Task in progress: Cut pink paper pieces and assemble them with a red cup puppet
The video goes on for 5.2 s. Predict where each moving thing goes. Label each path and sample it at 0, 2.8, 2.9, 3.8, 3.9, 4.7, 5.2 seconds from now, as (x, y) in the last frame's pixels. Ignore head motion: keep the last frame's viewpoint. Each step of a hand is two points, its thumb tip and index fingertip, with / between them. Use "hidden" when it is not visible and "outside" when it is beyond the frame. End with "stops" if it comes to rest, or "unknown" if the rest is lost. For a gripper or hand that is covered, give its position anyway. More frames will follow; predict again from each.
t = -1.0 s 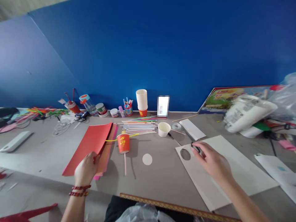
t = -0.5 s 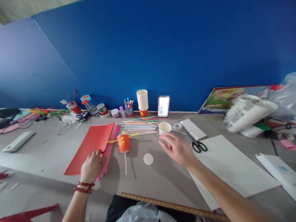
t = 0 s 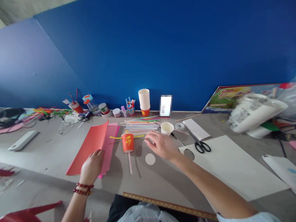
black-handled scissors: (199, 144) (199, 144) (199, 144) (199, 144) (199, 144) (234, 158) (247, 217)
large pink paper sheet: (109, 148) (94, 121) (125, 139) (154, 173) (156, 174) (168, 171) (164, 170)
red paper sheets: (89, 147) (79, 164) (95, 154) stops
left hand: (102, 155)/(105, 152) (107, 160)/(108, 160) (105, 157)/(109, 151) (142, 161)/(143, 159) (145, 162)/(145, 160) (153, 158)/(154, 156) (158, 149)/(160, 145)
right hand: (147, 140)/(147, 141) (144, 150)/(135, 141) (159, 152)/(153, 144) (205, 160)/(202, 152) (210, 154)/(207, 149) (238, 165)/(230, 159) outside/(234, 218)

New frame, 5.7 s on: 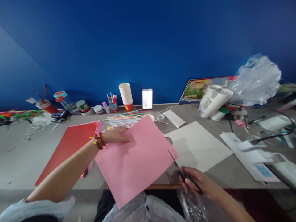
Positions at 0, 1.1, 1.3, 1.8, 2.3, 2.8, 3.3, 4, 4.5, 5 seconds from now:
black-handled scissors: (181, 173) (169, 162) (169, 162) (168, 162) (166, 160) (166, 159) (164, 156) (161, 154) (160, 152) (159, 151)
large pink paper sheet: (136, 159) (125, 153) (125, 152) (124, 154) (124, 156) (124, 159) (126, 155) (128, 156) (129, 158) (129, 160)
left hand: (131, 141)/(134, 139) (121, 138)/(122, 138) (121, 138)/(122, 138) (122, 139)/(124, 138) (123, 140)/(124, 138) (124, 141)/(125, 139) (125, 142)/(126, 141) (124, 143)/(127, 140) (125, 146)/(129, 141) (128, 149)/(129, 146)
right hand: (181, 176)/(184, 182) (167, 168)/(176, 171) (167, 168)/(176, 171) (165, 168)/(176, 172) (164, 165)/(174, 169) (162, 164)/(173, 167) (161, 163)/(168, 167) (159, 161)/(165, 163) (158, 159)/(166, 160) (156, 156)/(164, 159)

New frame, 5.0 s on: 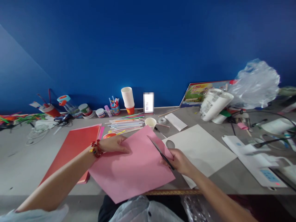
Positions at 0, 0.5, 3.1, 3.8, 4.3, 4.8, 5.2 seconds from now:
black-handled scissors: (162, 155) (160, 152) (162, 168) (168, 164) (163, 150) (152, 138) (154, 138)
large pink paper sheet: (133, 165) (133, 166) (74, 148) stops
pink paper strip: hidden hidden (160, 154) (132, 146) (136, 153) (145, 165) (141, 163)
left hand: (131, 153)/(131, 150) (132, 154)/(134, 152) (96, 152)/(105, 148) (133, 145)/(133, 151) (138, 152)/(139, 154) (145, 157)/(145, 158) (146, 146)/(144, 149)
right hand: (159, 160)/(167, 164) (156, 157)/(165, 159) (158, 171)/(164, 175) (165, 170)/(171, 169) (159, 155)/(163, 153) (145, 144)/(150, 140) (146, 143)/(151, 140)

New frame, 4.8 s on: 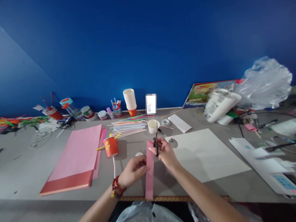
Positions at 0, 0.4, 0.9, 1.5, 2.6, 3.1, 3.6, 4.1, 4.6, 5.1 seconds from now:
black-handled scissors: (156, 142) (158, 142) (160, 142) (156, 143) (154, 148) (156, 146) (153, 151) (154, 150) (158, 148) (154, 151)
pink paper strip: (150, 170) (145, 168) (147, 170) (143, 169) (138, 159) (139, 160) (139, 159) (139, 161) (143, 162) (144, 162)
left hand: (150, 162)/(150, 163) (150, 150)/(148, 152) (151, 148)/(150, 152) (149, 148)/(149, 152) (145, 140)/(144, 145) (144, 140)/(143, 143) (142, 140)/(142, 143) (143, 140)/(141, 143) (147, 142)/(145, 143) (144, 140)/(144, 143)
right hand: (149, 148)/(154, 143) (150, 147)/(154, 143) (152, 146)/(156, 144) (149, 148)/(154, 145) (150, 151)/(154, 151) (153, 149)/(159, 152) (150, 155)/(156, 156) (151, 155)/(157, 156) (154, 149)/(162, 152) (151, 154)/(157, 156)

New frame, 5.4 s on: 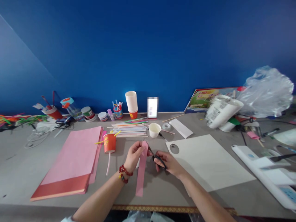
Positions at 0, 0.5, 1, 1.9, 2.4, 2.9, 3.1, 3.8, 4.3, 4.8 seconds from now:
black-handled scissors: (154, 155) (154, 155) (155, 155) (160, 152) (158, 152) (158, 152) (158, 152) (158, 153) stops
pink paper strip: (142, 168) (141, 168) (137, 167) (139, 149) (141, 139) (139, 138) (139, 138) (135, 133) (134, 131) (137, 129)
left hand: (146, 145)/(146, 148) (146, 145)/(145, 148) (146, 145)/(144, 148) (153, 154)/(156, 154) (147, 139)/(144, 139) (147, 138)/(146, 138) (147, 138)/(145, 138) (146, 136)/(145, 135) (145, 136)/(145, 136) (148, 139)/(146, 140)
right hand: (153, 158)/(157, 163) (153, 159)/(158, 163) (154, 158)/(160, 163) (158, 154)/(163, 158) (155, 156)/(161, 159) (155, 155)/(161, 158) (155, 155)/(162, 158) (155, 157)/(162, 159) stops

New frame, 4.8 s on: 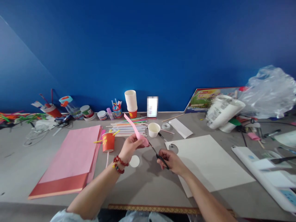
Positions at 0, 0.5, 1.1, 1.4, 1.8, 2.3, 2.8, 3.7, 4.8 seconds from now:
pink paper strip: (136, 129) (138, 129) (136, 134) (138, 132) (143, 133) (144, 135) (145, 135) (151, 139) (153, 142)

